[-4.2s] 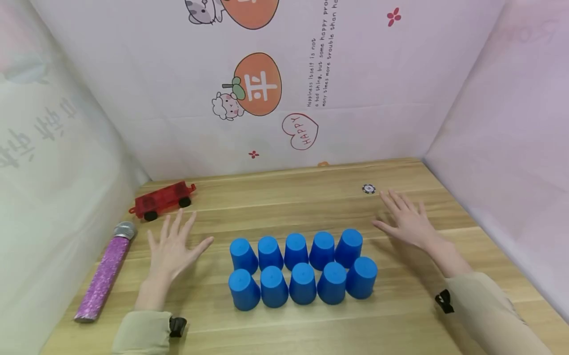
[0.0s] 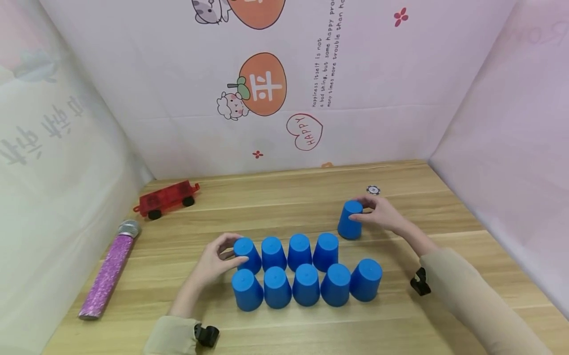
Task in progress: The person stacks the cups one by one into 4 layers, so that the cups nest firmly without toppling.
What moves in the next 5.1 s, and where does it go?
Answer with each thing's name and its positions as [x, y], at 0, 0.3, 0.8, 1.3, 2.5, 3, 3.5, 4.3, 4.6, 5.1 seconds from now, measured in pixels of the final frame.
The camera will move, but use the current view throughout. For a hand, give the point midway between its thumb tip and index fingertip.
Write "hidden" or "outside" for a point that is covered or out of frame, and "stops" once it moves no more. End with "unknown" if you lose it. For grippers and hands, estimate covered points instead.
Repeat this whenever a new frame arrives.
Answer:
blue plastic cup: [351, 219] [341, 218] [322, 218] [311, 220] stops
blue plastic cup: [247, 253] [247, 254] [247, 254] [247, 254] [242, 253] [237, 245] [244, 236] [262, 225] [270, 224] [285, 222]
left hand: [251, 247] [250, 247] [250, 247] [250, 248] [245, 245] [241, 235] [248, 224] [267, 216] [276, 215] [292, 214]
right hand: [357, 209] [346, 209] [326, 211] [314, 213] [331, 203] [350, 211] [352, 227] [339, 238] [334, 240] [330, 243]

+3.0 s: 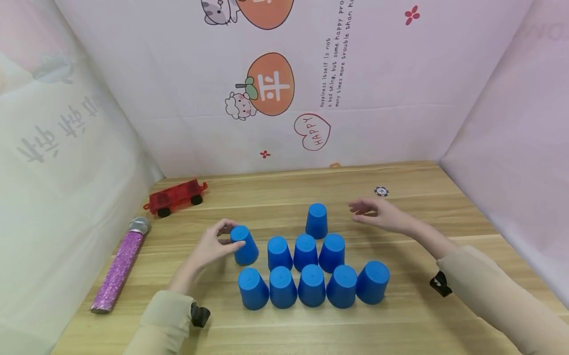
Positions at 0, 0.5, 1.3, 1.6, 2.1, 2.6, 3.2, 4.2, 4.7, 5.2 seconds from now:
blue plastic cup: [244, 245] [250, 235] [268, 225] [276, 224] [291, 223] stops
blue plastic cup: [333, 251] [333, 251] [333, 251] [333, 251] [332, 252] [332, 252] [338, 246] [343, 221] stops
left hand: [248, 235] [255, 224] [273, 216] [282, 215] [298, 215] [299, 213] [281, 207] [258, 240] [263, 245] [268, 245]
right hand: [357, 212] [359, 229] [346, 240] [341, 242] [337, 245] [336, 246] [344, 237] [347, 213] stops

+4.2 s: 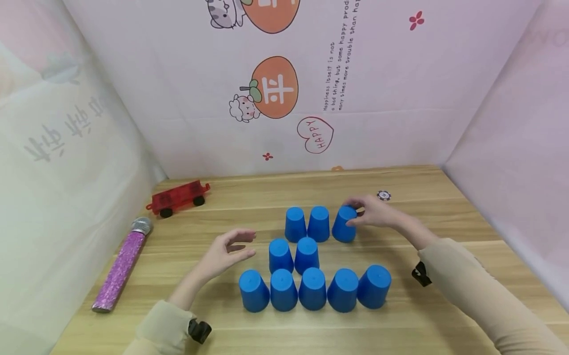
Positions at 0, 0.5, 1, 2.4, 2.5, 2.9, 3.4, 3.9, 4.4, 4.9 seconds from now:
blue plastic cup: [281, 255] [281, 255] [281, 255] [275, 254] [272, 252] [266, 241] [266, 230] [270, 227] stops
left hand: [261, 242] [265, 247] [270, 248] [280, 245] [278, 242] [272, 229] [272, 219] [277, 217] stops
right hand: [350, 216] [347, 217] [347, 217] [368, 216] [371, 217] [383, 222] [392, 239] [397, 263] [389, 274] [383, 276]

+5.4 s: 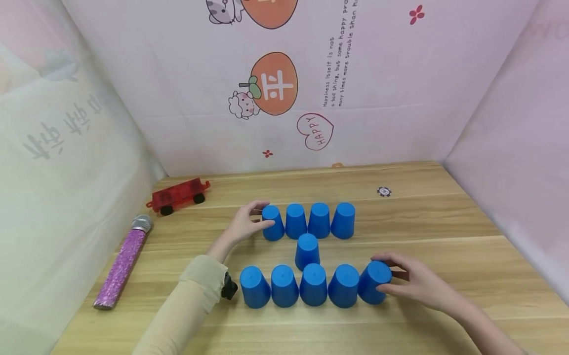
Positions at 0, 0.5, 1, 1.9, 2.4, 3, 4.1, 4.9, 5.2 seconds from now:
blue plastic cup: [374, 282] [375, 281] [383, 261] [364, 208] [342, 195] [336, 197] stops
blue plastic cup: [255, 287] [255, 287] [255, 287] [255, 287] [255, 287] [255, 287] [255, 287] [254, 288] [247, 277]
left hand: [276, 212] [272, 211] [256, 215] [235, 245] [239, 259] [248, 269] [260, 275] [259, 277] [252, 264]
right hand: [379, 274] [382, 272] [391, 253] [371, 198] [348, 185] [340, 186] [339, 187] [345, 181] [355, 182]

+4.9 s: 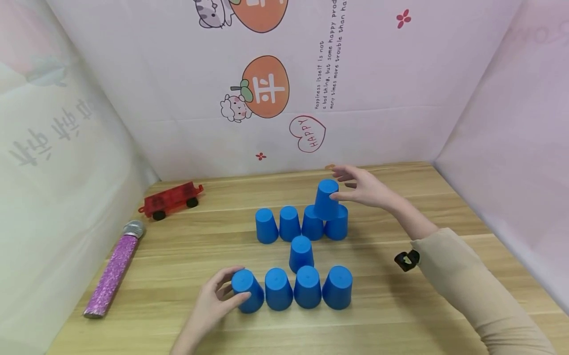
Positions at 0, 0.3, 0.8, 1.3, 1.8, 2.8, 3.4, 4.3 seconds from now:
blue plastic cup: [248, 291] [240, 280] [236, 242] [247, 218] [260, 202] [275, 201] stops
left hand: [252, 279] [245, 267] [241, 231] [251, 206] [265, 189] [282, 188] [280, 188] [272, 188]
right hand: [337, 183] [347, 183] [363, 198] [370, 227] [357, 262] [341, 279] [340, 280] [349, 273]

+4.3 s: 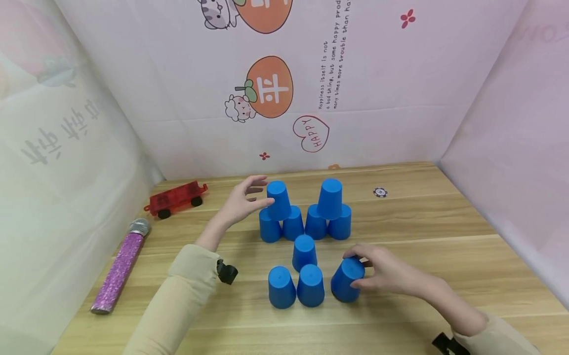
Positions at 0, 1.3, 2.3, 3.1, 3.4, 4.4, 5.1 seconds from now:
blue plastic cup: [348, 279] [378, 175] [306, 170] [303, 196] stops
blue plastic cup: [282, 287] [282, 287] [282, 287] [281, 287] [281, 287] [277, 286] [256, 245]
left hand: [276, 188] [240, 212] [278, 265] [289, 276] [288, 275] [283, 273] [262, 233]
right hand: [352, 272] [389, 164] [309, 158] [303, 186] [302, 189] [305, 180] [333, 169]

